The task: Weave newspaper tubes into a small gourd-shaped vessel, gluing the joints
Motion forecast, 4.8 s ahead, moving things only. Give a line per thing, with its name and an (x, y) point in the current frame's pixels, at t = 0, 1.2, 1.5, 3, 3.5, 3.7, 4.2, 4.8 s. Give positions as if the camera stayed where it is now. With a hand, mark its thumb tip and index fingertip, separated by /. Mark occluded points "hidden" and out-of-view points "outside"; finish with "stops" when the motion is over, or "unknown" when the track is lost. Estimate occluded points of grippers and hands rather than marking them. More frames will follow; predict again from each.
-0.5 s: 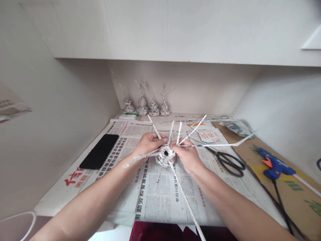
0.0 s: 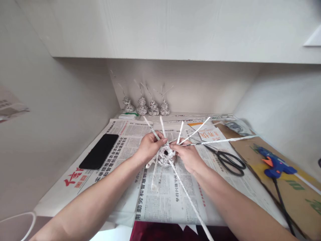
left hand: (169, 139)/(165, 142) (172, 143)/(167, 143) (171, 147)/(170, 145) (168, 143)/(168, 142) (168, 140)/(166, 139) (168, 141)/(166, 139) stops
right hand: (169, 144)/(173, 145) (172, 145)/(174, 146) (171, 142)/(172, 144) (172, 143)/(179, 137) (173, 141)/(183, 137) (174, 140)/(182, 136) (181, 134)/(184, 126) (182, 143)/(177, 143)

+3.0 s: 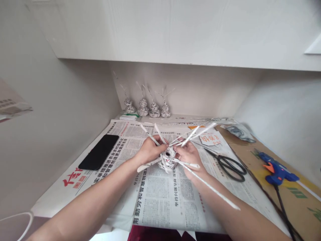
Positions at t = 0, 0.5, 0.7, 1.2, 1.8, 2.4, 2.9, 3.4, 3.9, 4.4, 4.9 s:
left hand: (168, 146)/(168, 144) (168, 143)/(166, 141) (169, 144)/(166, 142) (170, 147)/(168, 145) (169, 146)/(168, 144) (171, 148)/(172, 145) (173, 149)/(173, 145) (172, 149)/(171, 142) (174, 151)/(173, 143) (175, 148)/(172, 148) (175, 148)/(172, 148)
right hand: (172, 145)/(179, 140) (173, 144)/(183, 140) (174, 143)/(183, 139) (182, 137)/(185, 129) (182, 146)/(177, 146) (194, 134)/(181, 133) (180, 138)/(179, 138) (177, 147)/(177, 147) (176, 146)/(176, 149) (175, 145)/(180, 145) (179, 141)/(181, 140)

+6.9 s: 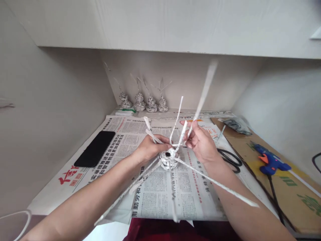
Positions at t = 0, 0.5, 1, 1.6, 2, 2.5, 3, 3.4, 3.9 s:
partly woven newspaper-tube gourd with protruding spokes: (169, 158) (165, 146) (167, 151) (175, 147) (174, 147) (172, 150) (170, 152) stops
left hand: (173, 146)/(172, 143) (165, 132)/(160, 134) (170, 139)/(164, 139) (178, 134)/(172, 135) (175, 137)/(173, 134) (169, 142)/(171, 133) (172, 143)/(169, 138) (170, 142)/(170, 141) (172, 139)/(169, 138)
right hand: (192, 122)/(182, 123) (193, 120)/(184, 129) (170, 139)/(172, 141) (177, 134)/(178, 136) (174, 135)/(176, 137) (173, 137)/(175, 138) (172, 137)/(174, 139) (173, 137)/(176, 139) (171, 143)/(174, 144)

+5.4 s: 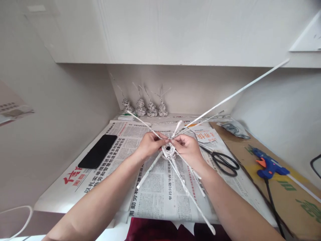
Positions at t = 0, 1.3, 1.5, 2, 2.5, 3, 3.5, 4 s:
right hand: (170, 141)/(171, 144) (173, 134)/(176, 143) (174, 133)/(174, 143) (170, 138)/(171, 145) stops

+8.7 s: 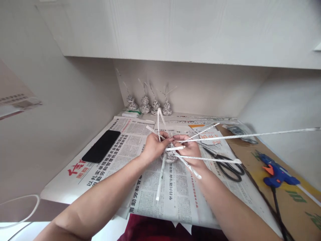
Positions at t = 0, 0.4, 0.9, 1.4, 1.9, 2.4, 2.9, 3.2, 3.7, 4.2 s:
partly woven newspaper-tube gourd with protruding spokes: (171, 153) (171, 153) (170, 152) (169, 154) (167, 149) (169, 153) (170, 152) (171, 151) (174, 147) (172, 153)
left hand: (173, 139)/(170, 141) (172, 138)/(169, 140) (175, 140)/(172, 138) (175, 141)/(172, 138) (170, 136)/(166, 134) (172, 141)/(172, 137) (174, 141)/(173, 137) (174, 141)/(174, 137) (167, 152)/(176, 130) (170, 143)/(174, 137)
right hand: (172, 142)/(174, 137) (173, 142)/(174, 142) (172, 142)/(176, 140) (173, 141)/(179, 143) (175, 138)/(175, 140) (174, 141)/(175, 142) (176, 141)/(177, 143) (174, 140)/(177, 141) (178, 138)/(178, 139) (175, 142)/(174, 142)

